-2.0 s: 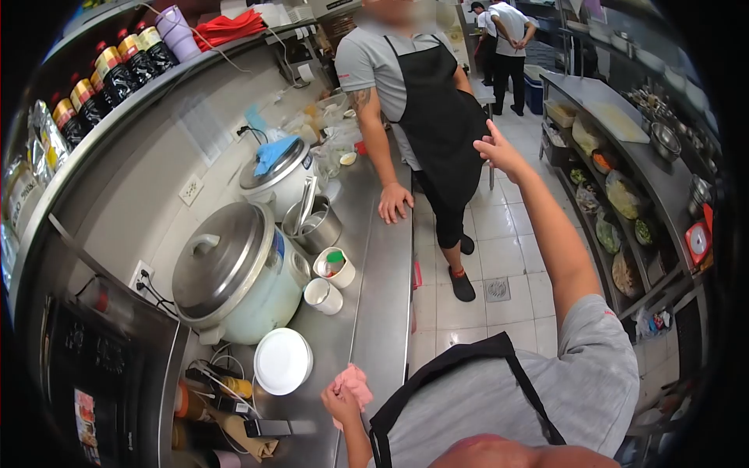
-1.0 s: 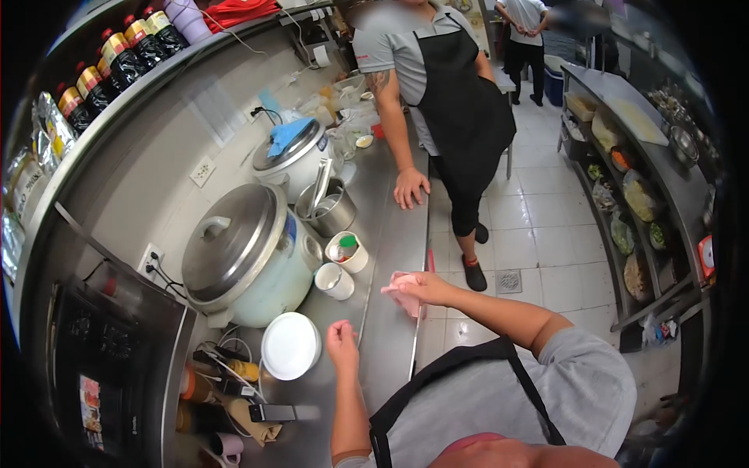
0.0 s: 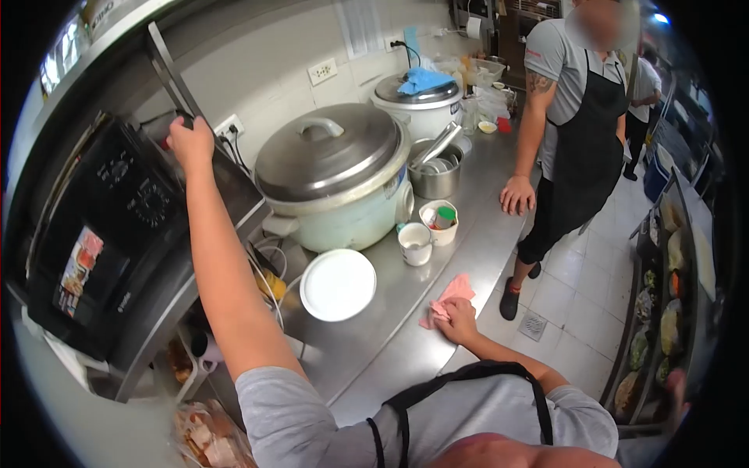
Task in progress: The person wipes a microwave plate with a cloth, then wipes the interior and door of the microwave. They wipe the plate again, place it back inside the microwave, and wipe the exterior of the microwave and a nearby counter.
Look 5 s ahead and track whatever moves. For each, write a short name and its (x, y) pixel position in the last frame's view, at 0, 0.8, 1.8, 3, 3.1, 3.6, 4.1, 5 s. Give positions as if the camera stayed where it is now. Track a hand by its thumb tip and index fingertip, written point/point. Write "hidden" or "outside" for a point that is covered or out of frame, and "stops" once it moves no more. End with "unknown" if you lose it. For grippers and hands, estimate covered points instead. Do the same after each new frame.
pink cloth: (452, 297) (453, 296) (533, 353) (519, 348) (510, 350) (527, 349) (486, 366) (377, 423)
clear plastic cup with red print: (173, 129) (170, 135) (392, 268) (385, 254) stops
left hand: (196, 117)/(177, 120) (179, 134)/(175, 129) (387, 256)/(382, 254) (503, 356)/(497, 332) (505, 361)/(499, 338) (513, 365)/(504, 361) (485, 342)/(493, 347) (344, 421)/(388, 405)
right hand: (438, 320)/(446, 312) (441, 322)/(446, 312) (530, 357)/(536, 359) (519, 356)/(515, 352) (516, 360)/(512, 356) (542, 341)/(540, 336) (528, 363)/(519, 349) (527, 356)/(525, 349)

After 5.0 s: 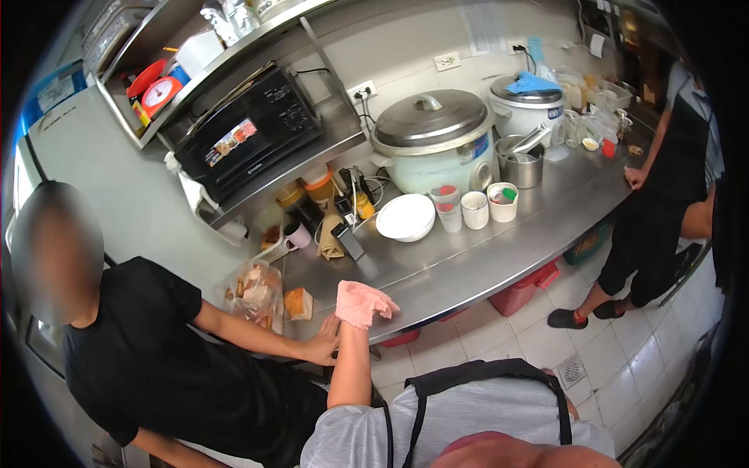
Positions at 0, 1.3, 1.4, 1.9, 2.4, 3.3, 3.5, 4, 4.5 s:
pink cloth: (363, 303) (300, 157) (322, 149) (334, 130) (340, 153) (361, 226) (348, 298) (322, 426) (343, 435)
left hand: (343, 283)/(379, 295) (307, 165)/(305, 164) (331, 153)/(333, 146) (348, 117)/(338, 119) (345, 98)/(339, 94) (367, 216)/(365, 216) (352, 292)/(354, 287) (344, 409)/(334, 413) (355, 422)/(359, 422)
right hand: (533, 373)/(537, 368) (537, 263)/(539, 258) (523, 245)/(523, 239) (506, 240)/(506, 234) (505, 240)/(507, 234) (503, 245)/(505, 242) (504, 246)/(505, 242) (491, 304)/(490, 298) (484, 358)/(483, 352)

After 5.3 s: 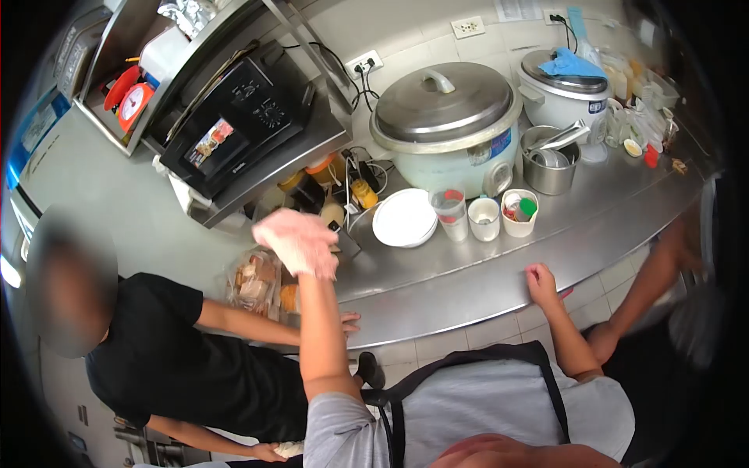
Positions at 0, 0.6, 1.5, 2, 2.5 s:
pink cloth: (297, 240) (272, 68) (291, 71) (302, 93) (317, 126)
left hand: (293, 245)/(292, 244) (279, 63)/(270, 44) (299, 70)/(296, 70) (328, 91)/(326, 89) (328, 129)/(329, 128)
right hand: (530, 275)/(529, 273) (547, 247)/(546, 247) (545, 240)/(544, 237) (547, 241)/(546, 238) (544, 244)/(545, 244)

